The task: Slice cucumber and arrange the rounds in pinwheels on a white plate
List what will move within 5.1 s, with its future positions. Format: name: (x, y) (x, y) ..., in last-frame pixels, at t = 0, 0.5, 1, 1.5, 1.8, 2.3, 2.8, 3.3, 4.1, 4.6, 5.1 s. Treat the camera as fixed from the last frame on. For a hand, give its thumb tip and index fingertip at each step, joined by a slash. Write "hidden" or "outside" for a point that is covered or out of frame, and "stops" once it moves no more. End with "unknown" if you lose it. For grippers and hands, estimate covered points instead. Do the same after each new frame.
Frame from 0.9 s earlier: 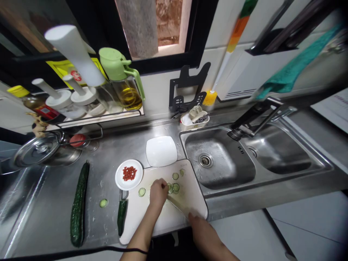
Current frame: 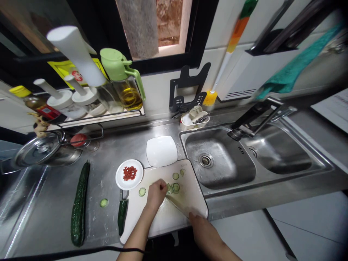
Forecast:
round cucumber slice: (167, 187) (159, 193) (159, 193) (160, 193) (159, 193) (144, 190) stops
round cucumber slice: (170, 190) (170, 190) (170, 190) (170, 190) (170, 190) (170, 190) (170, 190) (169, 189) (163, 192) stops
left hand: (164, 188)/(166, 189) (155, 193)/(157, 194) (154, 193)/(156, 194) (154, 192)/(156, 194) (155, 192)/(156, 194) (139, 192)/(140, 191) (150, 190)/(151, 187) (166, 190)/(168, 188) (158, 192)/(160, 192) stops
right hand: (197, 223)/(190, 219) (197, 222)/(185, 214) (189, 217)/(179, 210) (187, 217)/(177, 209) (195, 223)/(184, 214) (197, 223)/(188, 217) (198, 224)/(188, 215) (199, 225)/(189, 215) (199, 225)/(188, 219) (193, 218)/(183, 211) (190, 216)/(181, 209)

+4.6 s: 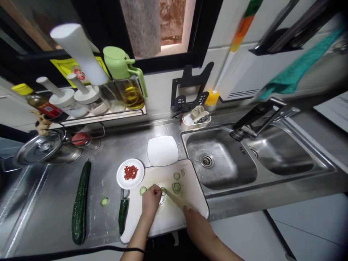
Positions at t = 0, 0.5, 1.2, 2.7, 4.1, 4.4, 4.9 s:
round cucumber slice: (163, 191) (163, 191) (150, 190) (143, 190) (143, 190) (143, 190) hidden
round cucumber slice: (175, 186) (175, 186) (175, 186) (175, 188) (162, 191) (162, 190) (150, 188)
left hand: (158, 191)/(161, 192) (158, 191)/(160, 191) (146, 192)/(147, 191) (173, 190)/(175, 189) (157, 190)/(159, 191) (157, 190)/(159, 192) (147, 190)/(148, 190)
right hand: (195, 218)/(184, 211) (191, 216)/(182, 209) (199, 224)/(189, 215) (199, 223)/(190, 217) (190, 216)/(181, 210) (191, 218)/(182, 211) (197, 223)/(188, 215)

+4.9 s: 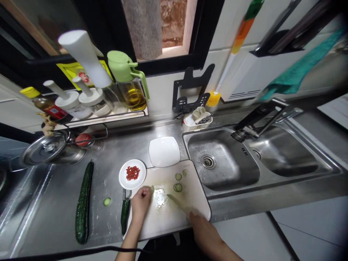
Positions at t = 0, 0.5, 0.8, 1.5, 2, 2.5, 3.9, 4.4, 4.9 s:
round cucumber slice: (178, 188) (178, 188) (178, 188) (179, 188) (178, 187) (175, 182) (166, 181) (164, 195) (163, 196)
left hand: (149, 191)/(150, 191) (141, 192)/(141, 191) (165, 187)/(165, 185) (177, 188)/(180, 187) (176, 186)/(179, 187) (173, 183)/(176, 185) (164, 182)/(167, 179) (160, 194)/(161, 198) (159, 195)/(161, 197)

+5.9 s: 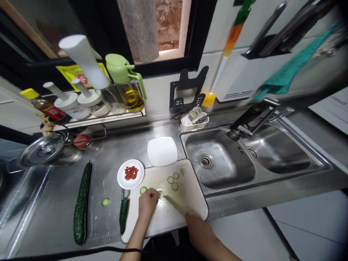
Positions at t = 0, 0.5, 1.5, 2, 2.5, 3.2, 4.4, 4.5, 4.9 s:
round cucumber slice: (160, 193) (144, 190) (144, 190) (144, 190) (144, 190) (144, 190) hidden hidden hidden
round cucumber slice: (170, 180) (170, 180) (171, 180) (170, 181) (162, 192) (162, 192) (145, 189) stops
left hand: (156, 193)/(157, 197) (141, 191)/(142, 193) (168, 183)/(168, 179) (166, 182)/(168, 181) (158, 192)/(160, 193) (157, 192)/(159, 193) (142, 191)/(142, 191) (140, 191)/(140, 191) (139, 192)/(140, 190)

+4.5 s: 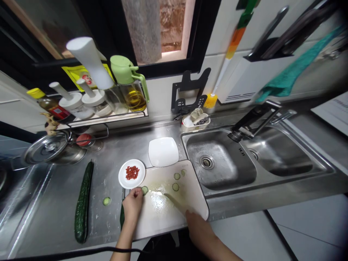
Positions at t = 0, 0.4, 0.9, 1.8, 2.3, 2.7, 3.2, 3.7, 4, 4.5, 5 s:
kitchen knife with black handle: (178, 205) (177, 205) (193, 183) stops
square white plate: (163, 152) (163, 152) (163, 152) (163, 152) (163, 151) (164, 152) (165, 183) (166, 190) stops
left hand: (140, 191)/(141, 191) (139, 192)/(140, 190) (140, 192)/(141, 190) (142, 187)/(141, 183) (158, 162)/(151, 161) (156, 163)/(151, 161) (154, 197)/(150, 192) (156, 205)/(152, 199) (150, 200)/(145, 195) (140, 193)/(141, 189) (140, 192)/(142, 191)
right hand: (196, 223)/(186, 214) (195, 223)/(186, 217) (201, 205)/(195, 189) (196, 198)/(192, 187) (180, 157)/(179, 155) (180, 155)/(179, 154) (184, 192)/(182, 184) (186, 199)/(185, 190) (187, 198)/(184, 189) (186, 199)/(182, 188) (183, 200)/(178, 191)

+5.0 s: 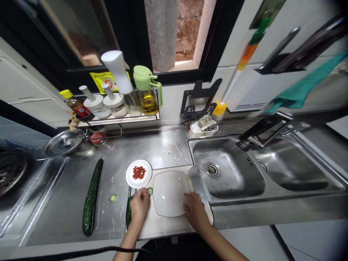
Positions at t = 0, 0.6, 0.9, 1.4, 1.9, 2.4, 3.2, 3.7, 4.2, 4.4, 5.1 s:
round cucumber slice: hidden (149, 191) (149, 191) (149, 191) (149, 191) (149, 191) (149, 191) (149, 191) (150, 190) (150, 190) (167, 189)
round cucumber slice: (150, 191) (165, 193) (169, 192) (171, 182) (170, 178) stops
left hand: (146, 193)/(147, 192) (165, 194)/(164, 194) (168, 188)/(168, 189) (168, 180)/(169, 180) (166, 174)/(168, 174) (167, 176)/(168, 174) (167, 183)/(170, 175) (146, 195)/(147, 189) (146, 194)/(148, 191) (147, 193)/(148, 193) (166, 186)/(166, 188)
right hand: (187, 204)/(183, 195) (168, 193)/(166, 195) (171, 192)/(169, 194) (175, 184)/(175, 183) (174, 178)/(172, 179) (174, 181)/(172, 180) (176, 186)/(170, 179) (178, 192)/(173, 186) (178, 195)/(173, 192) (177, 195)/(173, 194) (171, 186)/(169, 188)

